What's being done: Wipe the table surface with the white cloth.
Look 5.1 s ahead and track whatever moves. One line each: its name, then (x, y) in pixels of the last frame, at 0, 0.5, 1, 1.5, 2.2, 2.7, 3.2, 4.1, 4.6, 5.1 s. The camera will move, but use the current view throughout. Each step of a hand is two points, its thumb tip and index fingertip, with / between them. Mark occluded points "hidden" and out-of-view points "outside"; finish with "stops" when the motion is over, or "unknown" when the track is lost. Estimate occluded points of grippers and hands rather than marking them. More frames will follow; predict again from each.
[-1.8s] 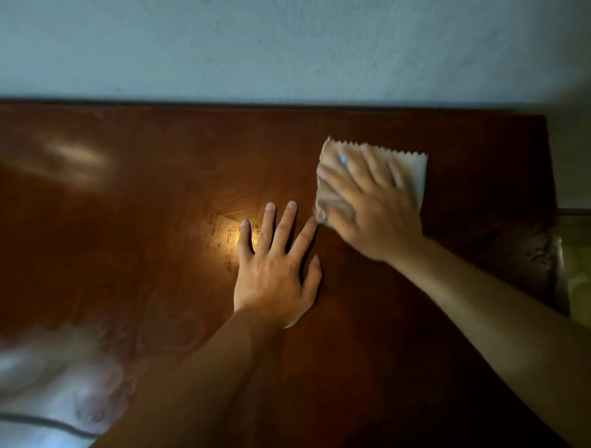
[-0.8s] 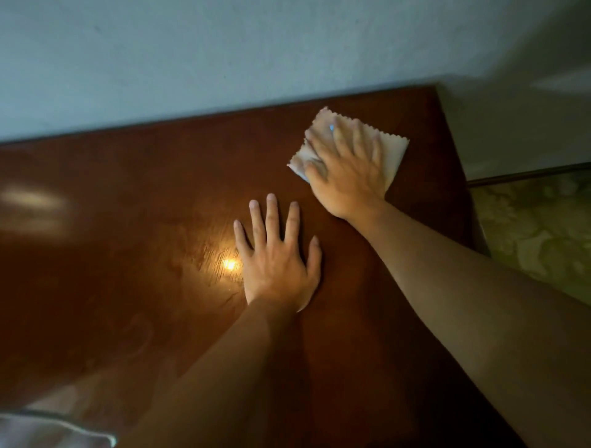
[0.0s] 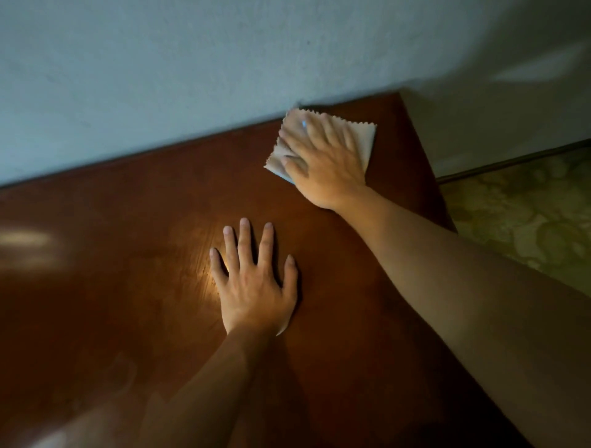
white cloth with zigzag edges: (321, 151) (369, 182) (300, 192) (359, 240) (349, 312) (415, 287) (447, 306) (521, 442) (375, 441) (301, 419)
left hand: (289, 256)/(264, 224) (288, 256)/(263, 226) (287, 260)/(262, 230) (287, 259)/(262, 228) (292, 264)/(265, 229) (294, 273)/(276, 238) (324, 339)/(322, 294) (324, 341)/(321, 295) (323, 338)/(320, 294) (261, 329)/(268, 291)
right hand: (289, 159)/(287, 129) (333, 191)/(334, 160) (266, 211)/(261, 181) (317, 247)/(323, 213) (302, 320)/(309, 278) (369, 287)/(389, 250) (395, 301)/(422, 265) (477, 411)/(509, 376) (326, 424)/(351, 379) (248, 414)/(268, 367)

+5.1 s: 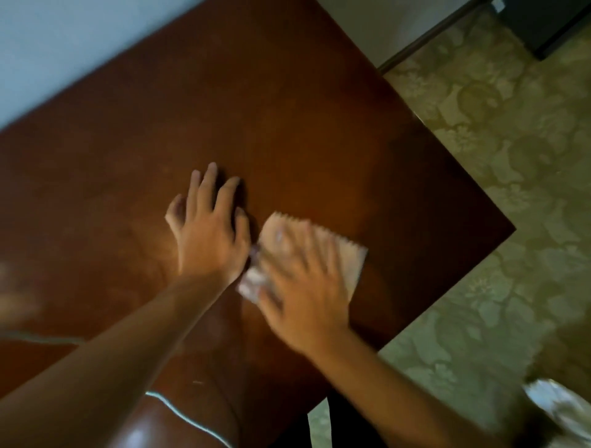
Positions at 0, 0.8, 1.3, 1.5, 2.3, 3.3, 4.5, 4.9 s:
white cloth with zigzag edges: (304, 269) (311, 290) (259, 253) (257, 340) (85, 279) outside (92, 399) outside
left hand: (238, 209)/(232, 180) (216, 243)/(214, 208) (180, 265)/(175, 237) (145, 349)/(137, 318) (88, 447)/(65, 417) outside outside outside
right hand: (257, 284)/(259, 242) (271, 315)/(262, 274) (219, 276)/(207, 242) (224, 375)/(204, 338) (42, 318)/(30, 279) outside (68, 431)/(51, 387) outside

